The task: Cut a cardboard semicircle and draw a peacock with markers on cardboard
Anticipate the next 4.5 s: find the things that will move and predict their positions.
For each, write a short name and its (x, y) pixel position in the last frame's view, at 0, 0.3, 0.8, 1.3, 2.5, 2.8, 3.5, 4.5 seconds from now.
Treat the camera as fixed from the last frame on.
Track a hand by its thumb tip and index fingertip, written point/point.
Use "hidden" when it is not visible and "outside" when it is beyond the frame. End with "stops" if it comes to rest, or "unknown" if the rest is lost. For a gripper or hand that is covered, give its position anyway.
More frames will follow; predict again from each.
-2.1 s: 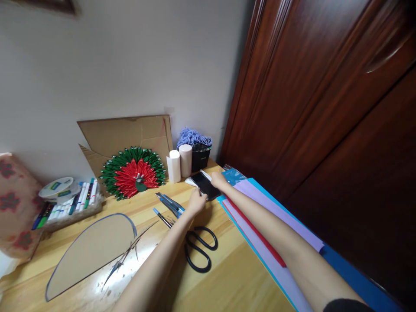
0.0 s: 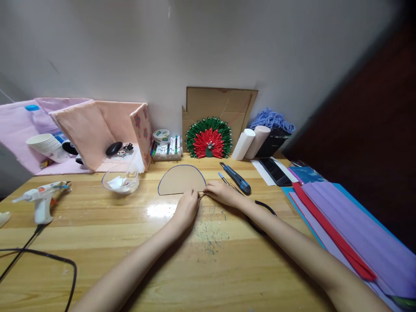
cardboard semicircle: (181, 179) (181, 179) (181, 179) (181, 179) (181, 181) (185, 179) (193, 181) (180, 175)
thin cardboard scraps: (201, 194) (196, 197) (120, 173) (130, 180) stops
black scissors: (260, 208) (260, 208) (260, 208) (260, 208) (260, 208) (252, 218) (274, 196) (266, 198)
left hand: (197, 198)/(199, 200) (189, 198)/(191, 202) (113, 177)/(118, 171) (126, 181)/(130, 179) (149, 179)/(156, 174) (178, 187)/(165, 174) (181, 178)/(179, 180) (165, 172)/(166, 174)
right hand: (207, 193)/(204, 194) (201, 194)/(201, 197) (120, 172)/(120, 173) (201, 193)/(201, 191) (192, 167)/(189, 165) (238, 204)/(240, 198) (248, 186)/(247, 188) (232, 188)/(233, 184)

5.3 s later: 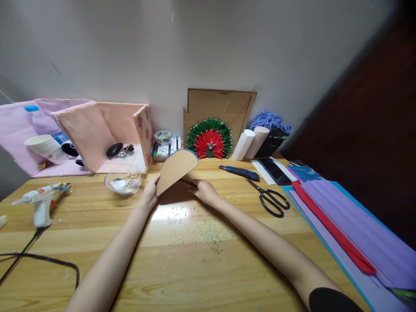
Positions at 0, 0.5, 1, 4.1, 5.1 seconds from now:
cardboard semicircle: (176, 170) (176, 170) (175, 170) (187, 192) (187, 192)
blue marker pen: (188, 182) (188, 182) (194, 180) hidden (231, 180)
left hand: (161, 176)/(165, 172) (161, 176)/(165, 173) (161, 176)/(165, 172) (233, 194)/(238, 179) (239, 198)/(239, 188)
right hand: (189, 190)/(188, 186) (189, 190)/(190, 187) (202, 187)/(200, 188) (236, 181)/(231, 179) (306, 199)/(308, 191)

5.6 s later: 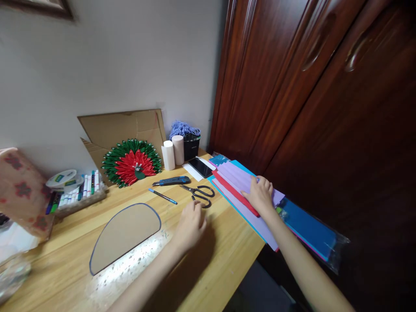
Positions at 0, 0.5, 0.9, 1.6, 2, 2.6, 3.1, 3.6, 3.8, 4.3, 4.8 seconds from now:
red crepe paper: (235, 192) (223, 187) (173, 211) (123, 224) (125, 224) (121, 229) (123, 225) (121, 228) (127, 224) (128, 226) (132, 227)
left hand: (205, 217)/(207, 208) (187, 226)/(190, 218) (174, 227)/(179, 223) (153, 222)/(153, 222) (156, 222)/(152, 221) (150, 219)/(146, 217) (140, 220)/(142, 215) (146, 220)/(148, 215) (141, 220)/(145, 218) (143, 217)/(141, 219) (140, 224)/(141, 221)
right hand: (245, 189)/(251, 178) (238, 198)/(237, 199) (194, 210)/(192, 207) (153, 220)/(155, 221) (154, 222)/(155, 222) (154, 221)/(157, 221) (157, 212)/(163, 213) (152, 221)/(152, 215) (153, 217)/(155, 213) (155, 216)/(156, 214) (158, 215)/(159, 213)

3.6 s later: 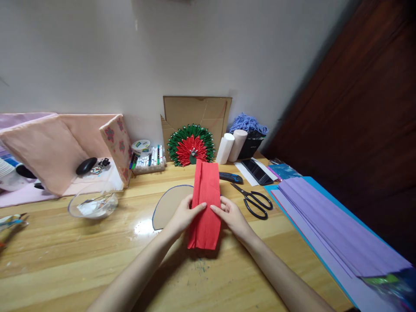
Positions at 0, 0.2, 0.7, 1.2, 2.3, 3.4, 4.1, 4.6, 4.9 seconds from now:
red crepe paper: (205, 205) (208, 202) (207, 204) (207, 206) (206, 201) (206, 201) (206, 195) (206, 190) (202, 187)
left hand: (207, 203)/(205, 198) (200, 200)/(202, 200) (202, 198)/(196, 199) (196, 203)/(196, 201) (196, 195)/(195, 199) (192, 195)/(195, 192) (187, 193)/(189, 189) (177, 182)/(175, 184) (166, 176)/(162, 181)
right hand: (213, 206)/(210, 200) (215, 203)/(212, 199) (216, 202)/(212, 200) (216, 202)/(214, 200) (220, 198)/(220, 198) (223, 196)/(222, 197) (233, 191)/(232, 190) (238, 188)/(238, 187) (240, 187)/(238, 186)

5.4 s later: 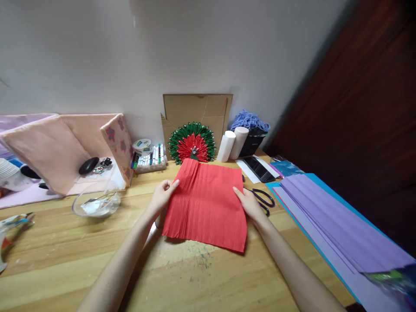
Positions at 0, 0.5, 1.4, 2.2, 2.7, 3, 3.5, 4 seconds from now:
red crepe paper: (207, 204) (226, 210) (226, 207) (232, 198) (232, 197) (217, 200) (213, 203) (211, 202)
left hand: (181, 182)/(172, 191) (182, 182)/(181, 190) (213, 211)/(209, 200) (220, 208)/(212, 206) (221, 206)/(215, 202) (214, 198)/(213, 193) (202, 197)/(203, 196) (210, 198)/(205, 194)
right hand: (232, 187)/(228, 188) (237, 184)/(230, 190) (236, 197)/(238, 201) (237, 194)/(238, 196) (241, 186)/(244, 189) (229, 192)/(233, 194) (227, 196)/(224, 196) (226, 197)/(228, 197)

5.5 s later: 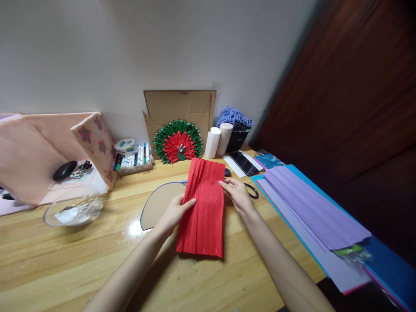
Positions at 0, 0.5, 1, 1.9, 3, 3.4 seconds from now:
red crepe paper: (203, 207) (198, 209) (198, 212) (182, 183) (150, 179) (149, 179)
left hand: (199, 199)/(200, 198) (196, 197)/(194, 198) (187, 192)/(185, 202) (154, 183)/(156, 175) (152, 193)/(160, 182) (153, 193)/(161, 181)
right hand: (219, 182)/(222, 183) (213, 189)/(209, 183) (212, 191)/(214, 197) (191, 184)/(194, 192) (203, 102)/(201, 93) (199, 103)/(202, 92)

